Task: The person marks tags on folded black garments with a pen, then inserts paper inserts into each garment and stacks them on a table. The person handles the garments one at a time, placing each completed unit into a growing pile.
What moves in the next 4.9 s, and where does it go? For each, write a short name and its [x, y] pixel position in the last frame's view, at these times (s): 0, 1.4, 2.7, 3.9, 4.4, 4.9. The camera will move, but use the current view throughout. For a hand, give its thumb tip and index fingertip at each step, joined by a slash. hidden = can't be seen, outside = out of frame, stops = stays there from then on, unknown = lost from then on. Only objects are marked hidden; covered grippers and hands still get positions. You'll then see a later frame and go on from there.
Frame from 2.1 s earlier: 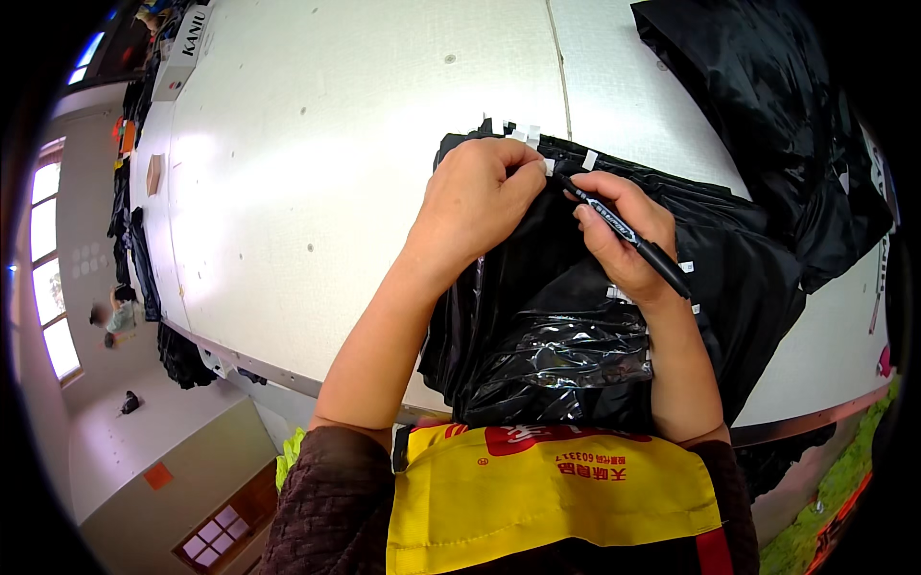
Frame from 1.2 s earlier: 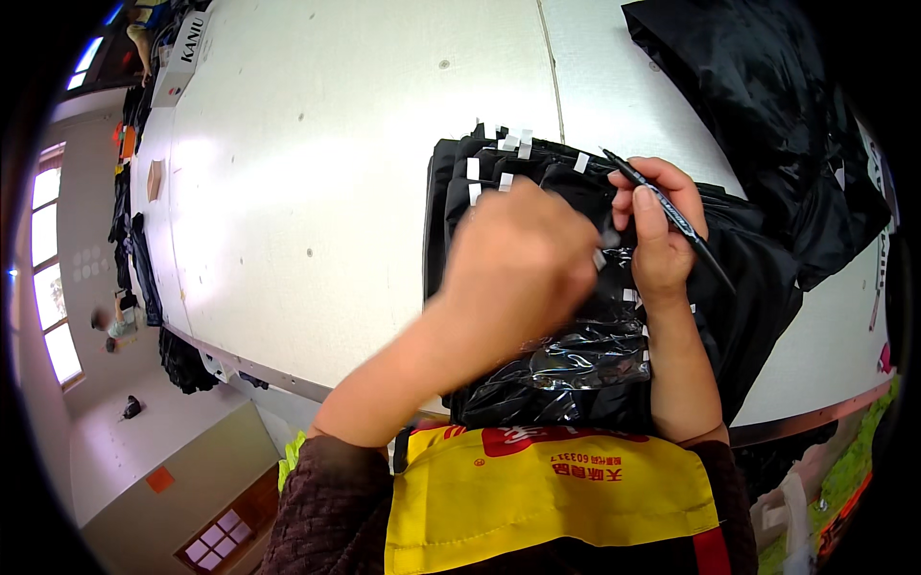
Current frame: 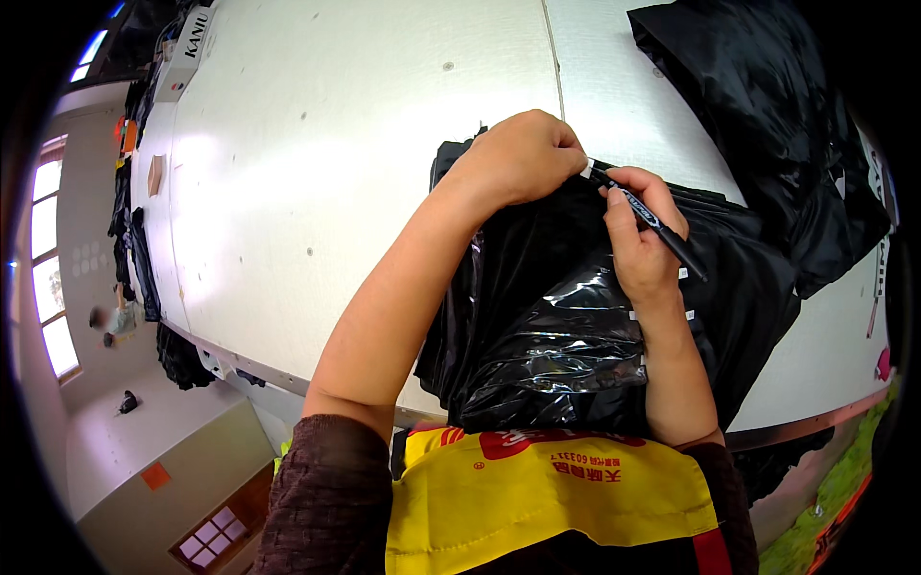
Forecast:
black marker pen: [649, 218] [649, 209] [625, 246] [640, 229] [638, 245] [622, 249]
left hand: [578, 161]/[566, 162] [569, 344]/[578, 325] [545, 198]/[548, 208] [492, 238]/[486, 194] [487, 222]/[497, 189] [511, 191]/[519, 197]
right hand: [609, 194]/[614, 176] [611, 192]/[593, 178] [582, 225]/[583, 207] [595, 211]/[587, 192] [591, 227]/[583, 201] [576, 234]/[572, 205]

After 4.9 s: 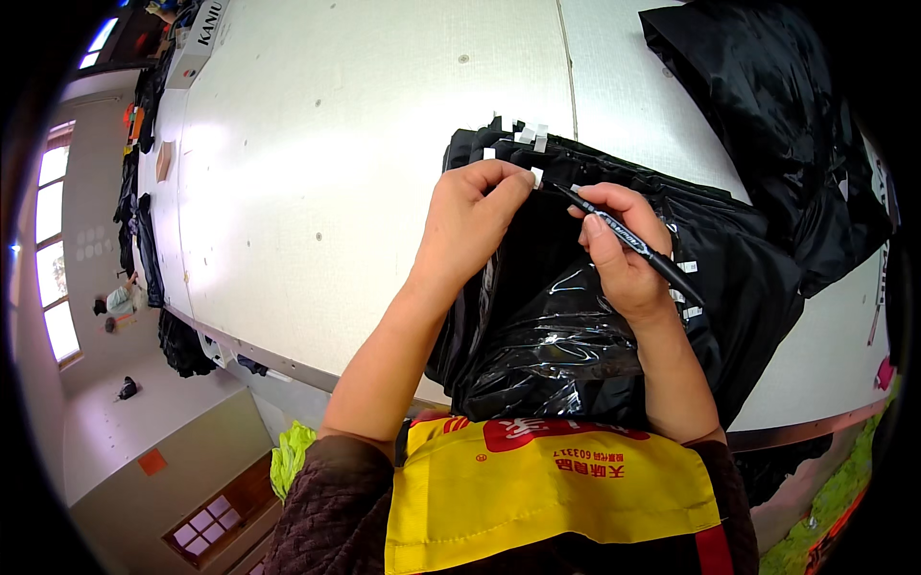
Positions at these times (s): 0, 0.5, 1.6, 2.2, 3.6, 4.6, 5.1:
black marker pen: [630, 239] [619, 246] [682, 209] [653, 218] [641, 233] [670, 219] [719, 218]
left hand: [523, 179]/[531, 187] [532, 179]/[539, 189] [565, 302]/[591, 284] [536, 232]/[530, 188] [564, 200]/[569, 210] [579, 215]/[576, 210] [594, 406]/[598, 283]
right hand: [586, 222]/[582, 195] [576, 227]/[576, 197] [662, 195]/[650, 168] [613, 200]/[602, 181] [601, 214]/[601, 199] [630, 197]/[621, 181] [692, 192]/[670, 165]

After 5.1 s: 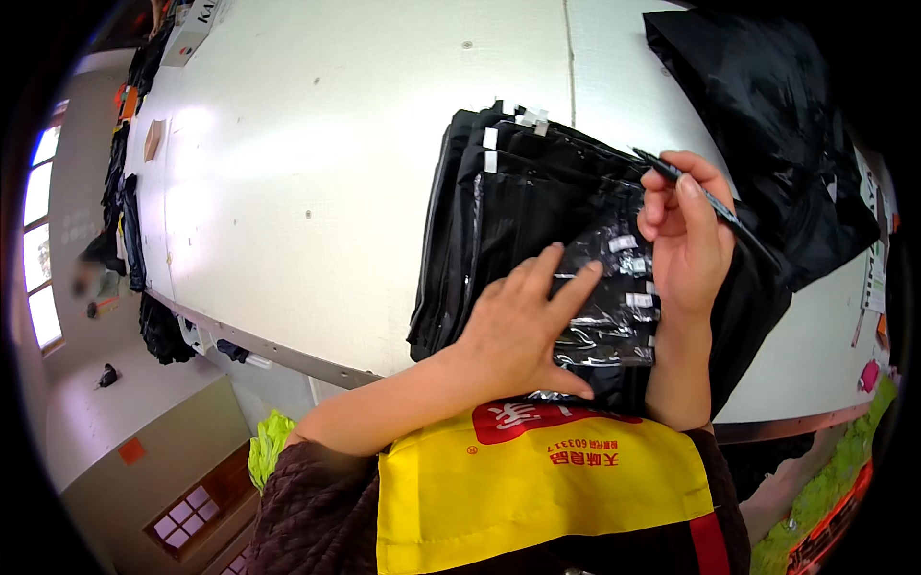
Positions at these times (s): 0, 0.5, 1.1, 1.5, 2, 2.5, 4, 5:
black marker pen: [712, 204] hidden [713, 416] [703, 399] [673, 297] [659, 463] hidden hidden
stack of black fabric pouches: [597, 266] [611, 298] [607, 299] [582, 289] [516, 260] [534, 242] [471, 228] [460, 232]
left hand: [584, 389]/[591, 265] [550, 309]/[526, 213] [570, 310]/[528, 213] [515, 285]/[499, 250] [451, 282]/[434, 257] [445, 272]/[425, 249] [404, 305]/[401, 306] [397, 307]/[397, 305]

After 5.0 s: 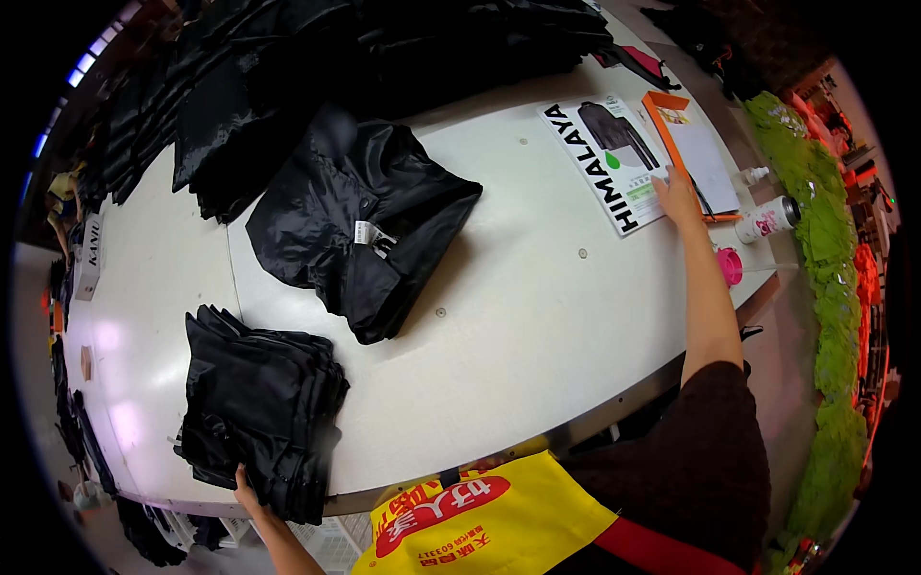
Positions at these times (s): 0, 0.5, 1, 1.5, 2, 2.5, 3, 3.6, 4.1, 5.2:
stack of black fabric pouches: [262, 410] [267, 418] [269, 404] [274, 391] [285, 387] [296, 384] [284, 389] [289, 376] [292, 357] [285, 342]
folded black garment: [360, 223] [360, 223] [360, 223] [360, 223] [360, 223] [360, 223] [360, 223] [358, 207] [442, 165] [451, 162]
stack of HIMALAYA paper inserts: [610, 162] [610, 160] [592, 171] [595, 400] [487, 466] stops
left hand: [238, 466]/[247, 466] [242, 471]/[247, 470] [244, 463]/[247, 461] [247, 459]/[245, 460] [253, 455]/[253, 454] [188, 407]/[205, 405] [237, 475]/[256, 475] [315, 457]/[332, 452] [340, 416]/[359, 410] [317, 430]/[315, 419]
right hand: [655, 182]/[668, 170] [635, 173]/[661, 173] [632, 176]/[638, 178] [648, 385]/[652, 372] [544, 417]/[527, 424] [336, 431]/[361, 434] [295, 385]/[311, 372] [305, 252]/[279, 239] [424, 233]/[402, 221] [338, 361]/[332, 326]

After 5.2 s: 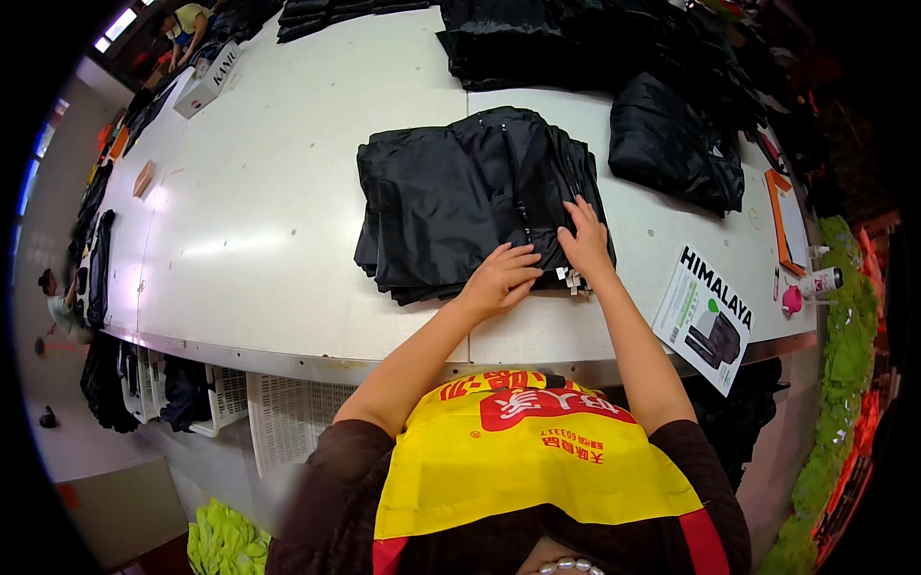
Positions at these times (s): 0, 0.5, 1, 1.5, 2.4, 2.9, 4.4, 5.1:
single HIMALAYA paper insert: [704, 318] [704, 318] [700, 319] [697, 311] [625, 301] [596, 308] [584, 304] [558, 273]
black zippered fabric pouch: [468, 201] [468, 203] [461, 214] [458, 216] [464, 238] [465, 237] [468, 243] [466, 264]
left hand: [525, 278]/[540, 262] [490, 212]/[487, 202] [480, 215]/[474, 211] [476, 222]/[468, 224] [503, 231]/[498, 226] [528, 253]/[526, 242] [510, 296]/[512, 285] [542, 290]/[541, 287]
right hand: [563, 230]/[569, 202] [636, 326]/[654, 286] [715, 391]/[713, 376] [702, 375]/[708, 379] [711, 291]/[704, 287] [649, 256]/[646, 256] [671, 244]/[634, 236] [554, 280]/[550, 283]

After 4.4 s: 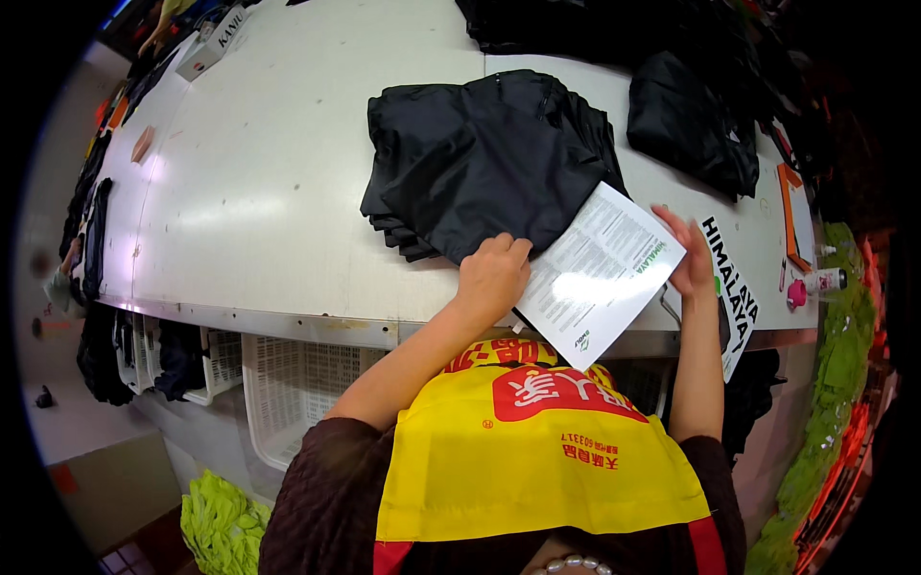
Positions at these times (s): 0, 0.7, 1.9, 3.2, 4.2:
stack of black fabric pouches: [489, 165] [489, 165] [489, 165] [489, 165] [516, 176]
single HIMALAYA paper insert: [597, 273] [573, 238] [551, 232] [257, 130] hidden
black zippered fabric pouch: [482, 201] [478, 223] [482, 218] [252, 124] [314, 179]
black zippered fabric pouch: hidden hidden hidden [466, 148] [525, 152]
left hand: [524, 258]/[527, 247] [557, 254]/[556, 250] [530, 263]/[544, 246] [193, 216]/[182, 208] [454, 209]/[404, 182]
right hand: [690, 219]/[652, 208] [568, 246]/[564, 249] [578, 199]/[609, 179] [559, 172]/[594, 158] [605, 197]/[626, 191]

